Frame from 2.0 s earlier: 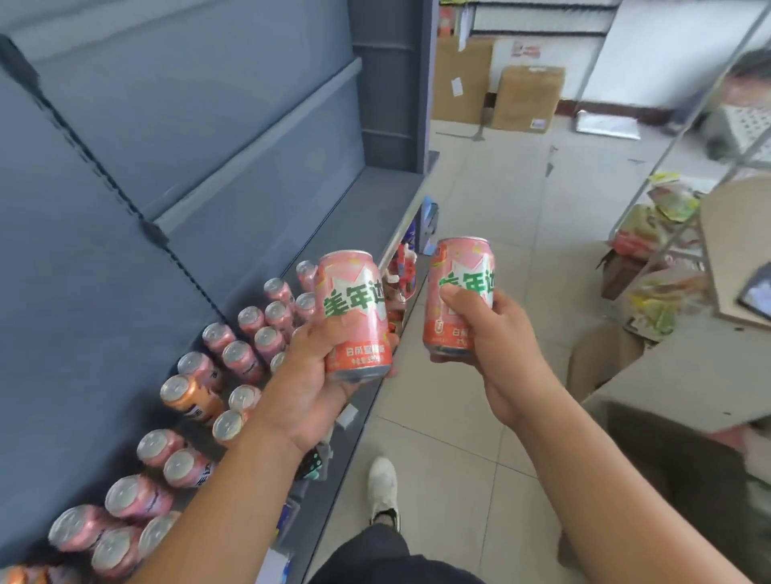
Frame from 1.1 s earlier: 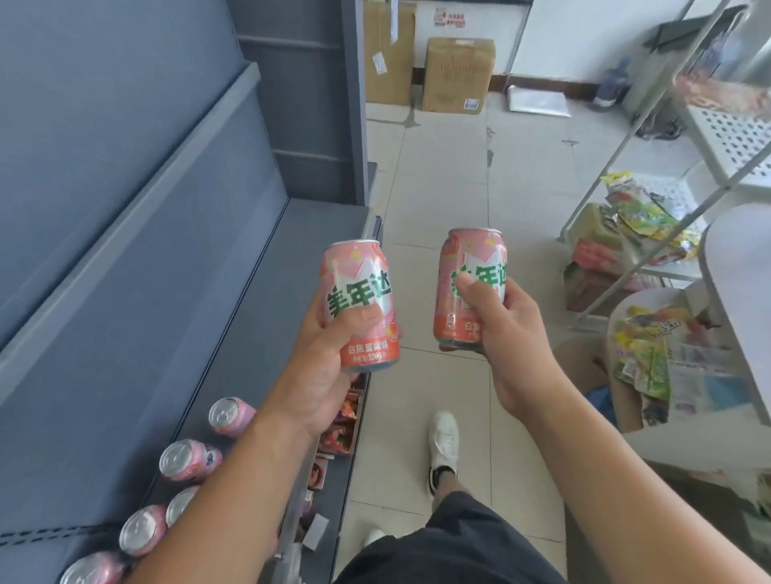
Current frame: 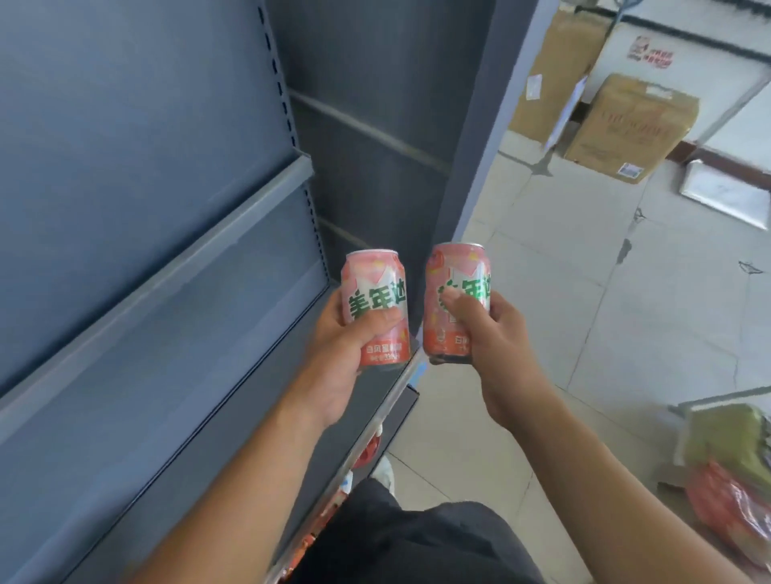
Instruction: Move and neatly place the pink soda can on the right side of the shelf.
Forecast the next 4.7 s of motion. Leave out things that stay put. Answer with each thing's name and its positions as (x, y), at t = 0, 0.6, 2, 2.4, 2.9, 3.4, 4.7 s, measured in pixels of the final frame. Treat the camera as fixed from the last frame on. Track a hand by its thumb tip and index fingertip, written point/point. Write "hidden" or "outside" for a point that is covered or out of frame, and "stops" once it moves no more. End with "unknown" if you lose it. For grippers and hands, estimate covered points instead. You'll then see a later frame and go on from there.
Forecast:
pink Mirinda soda can: (376, 308) (304, 289) (303, 304) (300, 303) (309, 310) stops
pink Mirinda soda can: (457, 302) (346, 238) (323, 277) (322, 279) (327, 287) stops
left hand: (399, 322)/(386, 289) (322, 272)/(294, 267) (328, 309)/(297, 300) (323, 309)/(290, 304) (327, 329)/(299, 325) (348, 358)/(321, 355) outside
right hand: (443, 293)/(442, 292) (328, 234)/(335, 230) (326, 301)/(320, 275) (322, 301)/(321, 278) (355, 320)/(340, 296) (359, 325)/(334, 305) outside

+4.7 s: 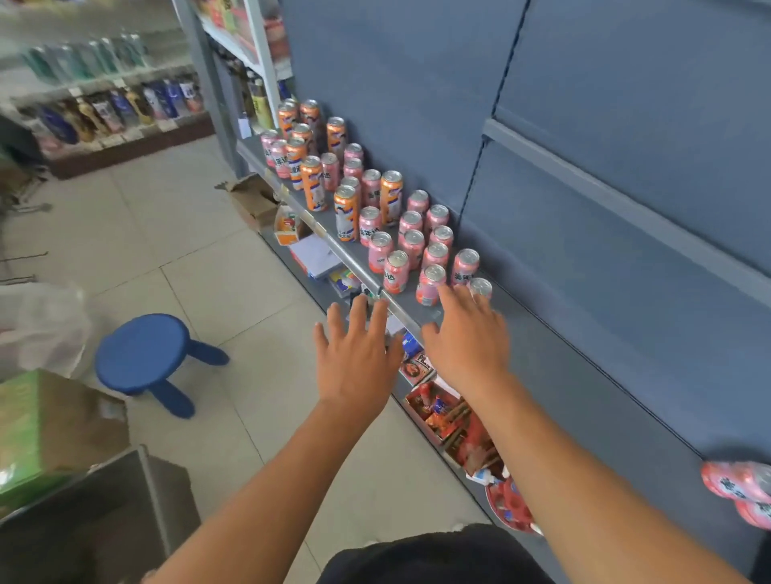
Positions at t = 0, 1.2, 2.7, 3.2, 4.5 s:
pink Mirinda soda can: (381, 252) (381, 252) (390, 206) (418, 147) (754, 396)
pink Mirinda soda can: (396, 271) (396, 271) (417, 240) (446, 186) outside
left hand: (394, 337)/(376, 308) (374, 216)/(372, 202) (393, 200)/(396, 204) (408, 118)/(427, 144) (747, 393)/(768, 422)
right hand: (433, 321)/(439, 290) (406, 238)/(421, 225) (402, 224)/(428, 232) (445, 157)/(446, 176) outside

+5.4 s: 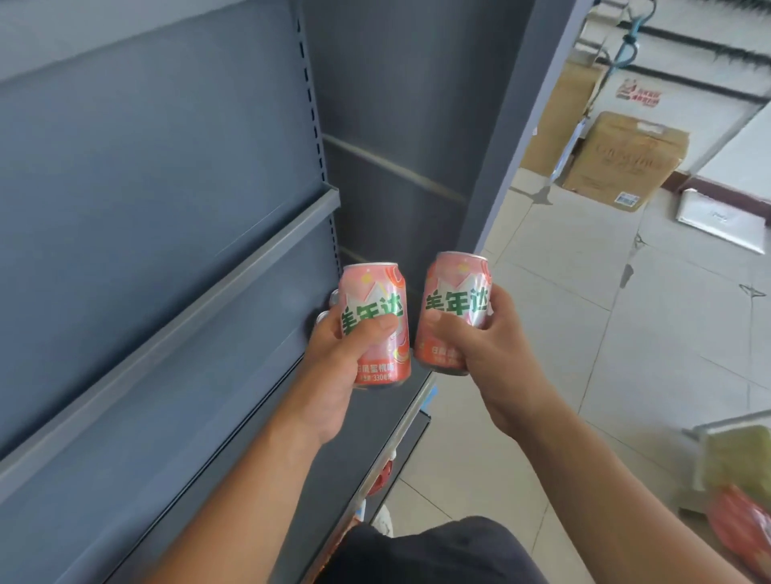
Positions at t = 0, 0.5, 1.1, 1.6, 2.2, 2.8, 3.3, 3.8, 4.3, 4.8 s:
pink Mirinda soda can: (375, 324) (330, 310) (350, 354) (346, 348) (344, 345) (345, 347) stops
pink Mirinda soda can: (453, 312) (376, 285) (381, 316) (368, 320) stops
left hand: (392, 328)/(386, 303) (355, 296)/(332, 287) (373, 341)/(341, 341) (371, 348)/(342, 340) (369, 339)/(337, 341) (371, 348)/(338, 348) (361, 364)/(330, 358) (357, 373)/(321, 367) (322, 465)/(276, 473) outside
right hand: (427, 313)/(458, 281) (355, 291)/(367, 263) (369, 328)/(368, 304) (363, 335)/(361, 314) (365, 341)/(359, 318) (363, 336)/(361, 317) (382, 337)/(367, 314) (374, 341)/(350, 325) (339, 417)/(305, 402) outside

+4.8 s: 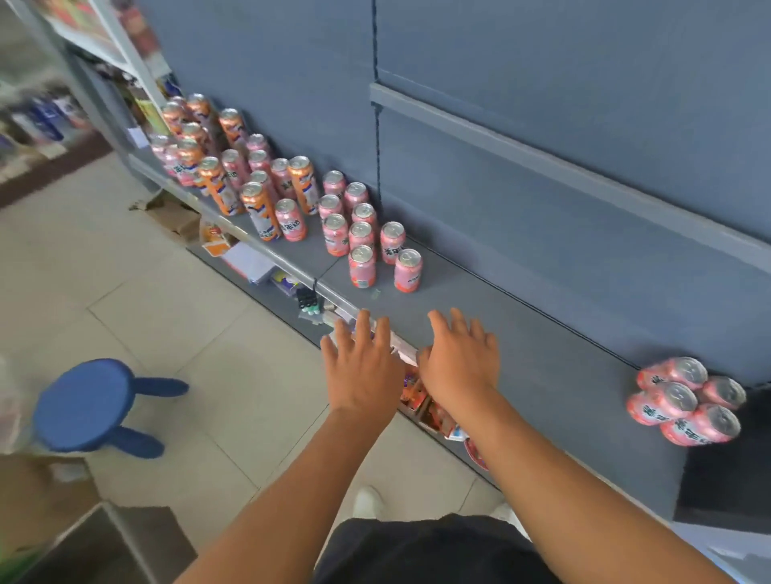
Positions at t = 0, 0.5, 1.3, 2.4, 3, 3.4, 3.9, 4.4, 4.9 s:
pink Mirinda soda can: (336, 234) (336, 234) (336, 234) (336, 229) (329, 217) (325, 167) (338, 156) (378, 175) (501, 312)
pink Mirinda soda can: (363, 266) (363, 266) (363, 266) (363, 268) (358, 256) (369, 216) (387, 200) (433, 222) (561, 394)
left hand: (393, 354)/(381, 321) (283, 357)/(264, 329) (320, 225)/(310, 205) (339, 241)/(336, 227) (332, 213)/(335, 227) (329, 154)/(344, 166) (335, 157)/(355, 162) (375, 174)/(400, 181) (498, 325)/(524, 316)
right hand: (426, 343)/(434, 310) (316, 321)/(324, 297) (355, 224)/(359, 211) (340, 259)/(366, 255) (349, 240)/(358, 245) (373, 190)/(366, 194) (371, 175)/(377, 182) (412, 194)/(428, 198) (543, 357)/(570, 367)

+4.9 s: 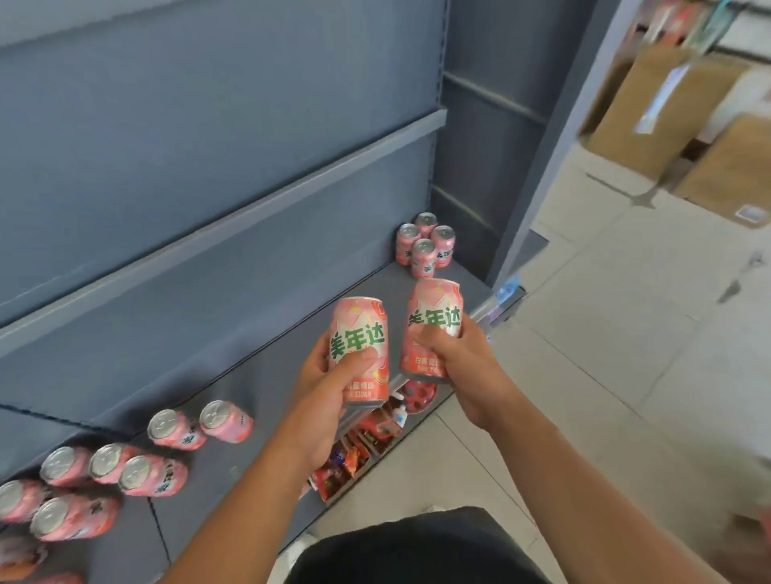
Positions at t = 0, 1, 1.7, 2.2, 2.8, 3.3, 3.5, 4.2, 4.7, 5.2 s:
pink Mirinda soda can: (359, 350) (466, 234) (417, 247) (423, 260) (435, 276) stops
pink Mirinda soda can: (432, 329) (521, 256) (457, 236) (463, 247) (462, 257) stops
left hand: (374, 359)/(364, 330) (484, 225)/(476, 220) (430, 240)/(418, 230) (444, 255)/(415, 243) (455, 272)/(431, 260) (455, 267)/(431, 264) (456, 268)/(430, 265) (458, 270)/(429, 259) (447, 269)/(423, 266) (427, 312)/(397, 308)
right hand: (409, 332)/(417, 314) (505, 240)/(511, 238) (439, 220)/(443, 216) (451, 240)/(453, 227) (457, 259)/(459, 241) (456, 265)/(455, 247) (455, 264)/(455, 245) (465, 257)/(459, 238) (470, 259)/(452, 242) (440, 284)/(415, 276)

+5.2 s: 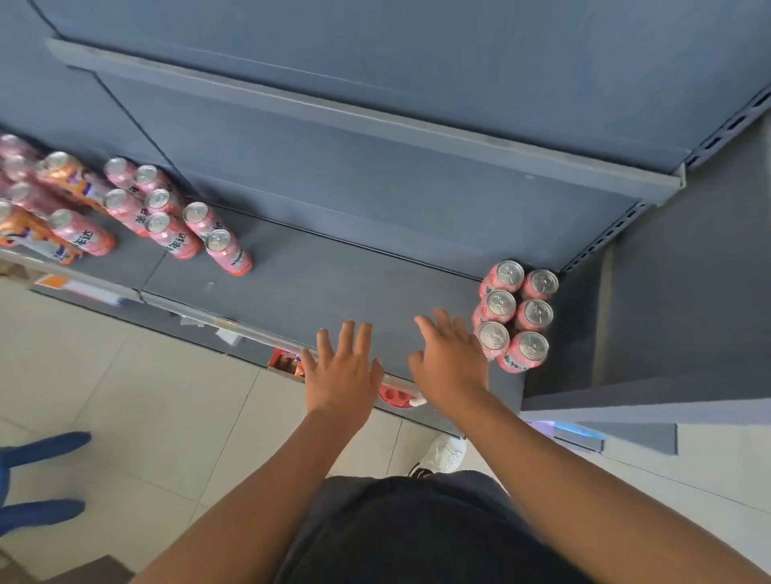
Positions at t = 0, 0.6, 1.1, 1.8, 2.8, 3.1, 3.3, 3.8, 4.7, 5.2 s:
pink Mirinda soda can: (173, 235) (173, 235) (173, 235) (173, 235) (171, 234) (171, 234) (166, 236) (106, 183) (80, 121) (139, 213)
pink Mirinda soda can: (229, 252) (229, 252) (229, 252) (229, 252) (236, 254) (241, 256) (233, 255) (185, 205) (152, 159) (209, 257)
left hand: (378, 356)/(364, 321) (134, 414)/(114, 384) (103, 352)/(80, 335) (136, 236)/(121, 225) (171, 244)/(168, 226) (173, 242)/(167, 223) (164, 248)/(167, 235) (88, 174)/(118, 178) (72, 125)/(87, 107) (133, 239)/(148, 201)
right hand: (422, 350)/(421, 317) (189, 393)/(195, 356) (144, 323)/(154, 302) (185, 240)/(196, 221) (196, 247)/(232, 253) (205, 249)/(241, 253) (205, 239)/(233, 245) (158, 183)/(175, 193) (63, 123)/(152, 157) (120, 246)/(194, 239)

